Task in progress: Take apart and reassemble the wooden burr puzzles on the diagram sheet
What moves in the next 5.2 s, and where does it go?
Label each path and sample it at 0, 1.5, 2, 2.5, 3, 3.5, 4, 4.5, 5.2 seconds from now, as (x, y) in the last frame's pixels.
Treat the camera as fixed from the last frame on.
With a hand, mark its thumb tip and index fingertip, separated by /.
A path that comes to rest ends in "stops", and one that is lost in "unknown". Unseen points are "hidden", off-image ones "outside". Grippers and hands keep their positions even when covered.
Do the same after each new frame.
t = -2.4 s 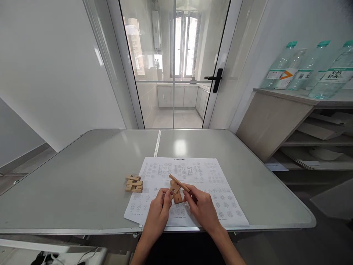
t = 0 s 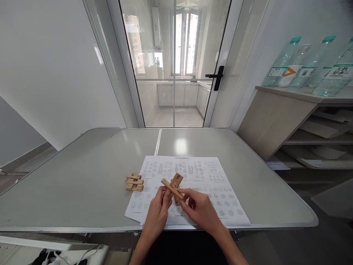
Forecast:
dark wooden cross puzzle: (173, 188) (167, 185) (168, 183) (165, 182) (166, 183) (170, 188) (173, 190) stops
dark slotted wooden piece: (178, 199) (181, 189) (185, 182) (179, 188) (176, 192) (177, 193) (179, 193) hidden hidden
left hand: (170, 191)/(173, 196) (166, 189)/(169, 194) (167, 189)/(170, 195) (165, 189)/(169, 194) (164, 190)/(168, 195) (165, 192)/(172, 197) (171, 194)/(174, 200) (172, 196)/(171, 211) (176, 197)/(178, 205)
right hand: (181, 200)/(176, 193) (185, 193)/(181, 188) (189, 186)/(187, 187) (183, 190)/(182, 188) (180, 194)/(180, 192) stops

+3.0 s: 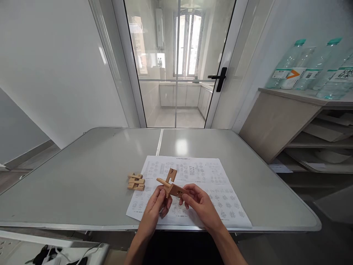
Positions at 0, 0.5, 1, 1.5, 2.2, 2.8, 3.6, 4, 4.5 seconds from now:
dark wooden cross puzzle: (168, 183) (172, 188) (175, 190) (176, 190) (176, 190) (179, 189) (211, 170) (219, 164) (214, 166)
left hand: (165, 189)/(170, 195) (167, 191)/(173, 197) (173, 194)/(175, 200) (173, 196)/(172, 211) (177, 197)/(179, 205) (177, 200)/(179, 207) (180, 201)/(181, 190) (180, 201)/(182, 192) (180, 201)/(183, 195)
right hand: (182, 194)/(182, 192) (182, 194)/(180, 192) (182, 194)/(180, 193) (182, 193)/(181, 194) (182, 193)/(181, 194) (186, 192)/(184, 194) (215, 173)/(215, 174) (222, 167)/(225, 169) (220, 168)/(224, 169)

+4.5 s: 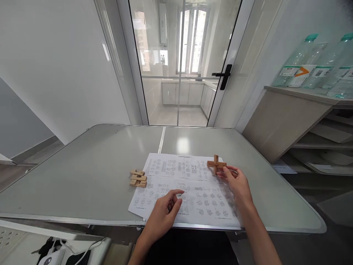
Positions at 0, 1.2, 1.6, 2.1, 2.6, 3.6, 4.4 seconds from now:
light wooden burr puzzle: (138, 179) (141, 178) (143, 177) (170, 185) (199, 198) (193, 197) (191, 198)
left hand: (182, 198)/(185, 193) (151, 174)/(136, 166) (148, 174)/(138, 168) (176, 187)/(170, 172) (203, 211)/(202, 185) (190, 210)/(188, 187) (192, 210)/(188, 188)
right hand: (223, 166)/(227, 167) (214, 189)/(212, 189) (215, 190)/(212, 190) (215, 189)/(213, 190) (216, 189)/(213, 189) (202, 206)/(202, 200) (200, 199)/(194, 195)

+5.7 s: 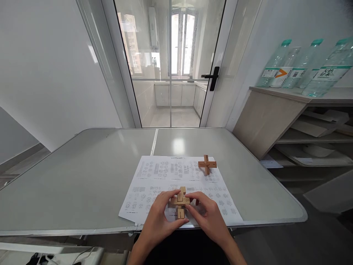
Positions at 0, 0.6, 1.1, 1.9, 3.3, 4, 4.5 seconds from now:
light wooden burr puzzle: (180, 202) (180, 202) (180, 202) (177, 201) (171, 194) stops
light notched wooden piece: (183, 191) (183, 191) (183, 191) (181, 189) (187, 195) (200, 192) (195, 197)
left hand: (185, 220)/(181, 192) (185, 220)/(180, 194) (185, 222)/(181, 195) (182, 214)/(174, 190) (178, 206)/(169, 185) stops
right hand: (188, 204)/(184, 199) (188, 206)/(184, 201) (188, 205)/(185, 201) (184, 209)/(181, 192) (192, 197)/(189, 194) (201, 190)/(193, 192) (192, 197)/(188, 189)

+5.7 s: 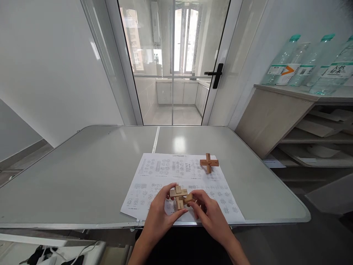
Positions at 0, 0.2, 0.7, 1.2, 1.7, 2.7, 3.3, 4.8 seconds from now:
light wooden burr puzzle: (180, 197) (180, 197) (183, 202) (184, 205) (185, 206) (182, 202) (183, 206) (213, 177)
left hand: (183, 208)/(177, 185) (184, 210)/(178, 186) (187, 216)/(183, 191) (188, 218)/(186, 194) (191, 217)/(187, 197) (188, 221)/(181, 191) (189, 222)/(185, 194) (183, 208)/(182, 189)
right hand: (191, 201)/(189, 199) (190, 203)/(187, 201) (189, 207)/(186, 201) (189, 208)/(186, 202) (188, 209)/(185, 204) (190, 202)/(188, 204) (190, 202)/(199, 215) (215, 178)/(216, 183)

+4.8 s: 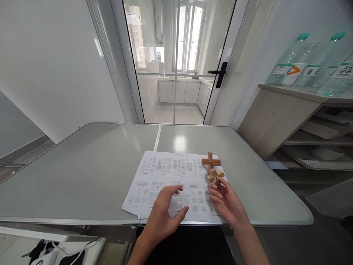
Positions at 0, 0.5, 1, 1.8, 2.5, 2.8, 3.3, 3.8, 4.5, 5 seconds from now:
left hand: (185, 207)/(184, 187) (184, 206)/(184, 187) (181, 200)/(183, 188) (181, 200)/(183, 189) (181, 199)/(184, 189) (181, 200)/(184, 190) (181, 200)/(184, 191) (181, 200)/(184, 193) (181, 201)/(185, 196) (181, 201)/(185, 197)
right hand: (217, 178)/(218, 183) (217, 176)/(216, 182) (215, 176)/(215, 183) (211, 177)/(212, 184) (199, 188)/(201, 200) (199, 189)/(201, 201) (198, 190)/(200, 202) stops

